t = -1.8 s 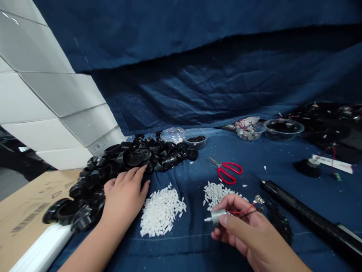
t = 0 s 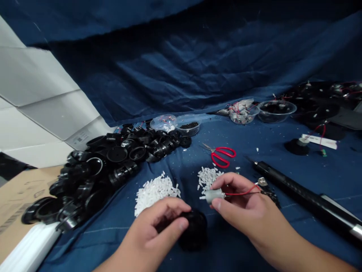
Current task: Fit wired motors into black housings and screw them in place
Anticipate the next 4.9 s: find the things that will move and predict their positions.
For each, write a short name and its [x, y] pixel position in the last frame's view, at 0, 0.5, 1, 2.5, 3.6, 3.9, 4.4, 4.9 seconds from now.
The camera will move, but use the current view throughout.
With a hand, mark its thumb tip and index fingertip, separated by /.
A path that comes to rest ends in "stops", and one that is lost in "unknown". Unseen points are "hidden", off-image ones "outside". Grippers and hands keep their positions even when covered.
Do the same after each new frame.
small silver motor with red and black wires: [214, 196] [203, 215] [202, 229] [200, 243] [184, 229] [185, 241] [184, 256] hidden
round black plastic housing: [191, 230] [194, 241] [196, 249] [196, 249] [175, 236] [183, 248] [184, 269] [189, 262]
left hand: [184, 215]/[185, 210] [199, 258]/[208, 220] outside/[208, 223] [203, 262]/[204, 236] [176, 236]/[181, 225] [186, 257]/[186, 227] outside/[190, 236] outside/[181, 254]
right hand: [210, 201]/[213, 191] [209, 222]/[200, 213] [205, 241]/[199, 222] [200, 259]/[197, 245] [202, 226]/[197, 208] [203, 244]/[181, 226] [195, 260]/[177, 246] [200, 260]/[184, 250]

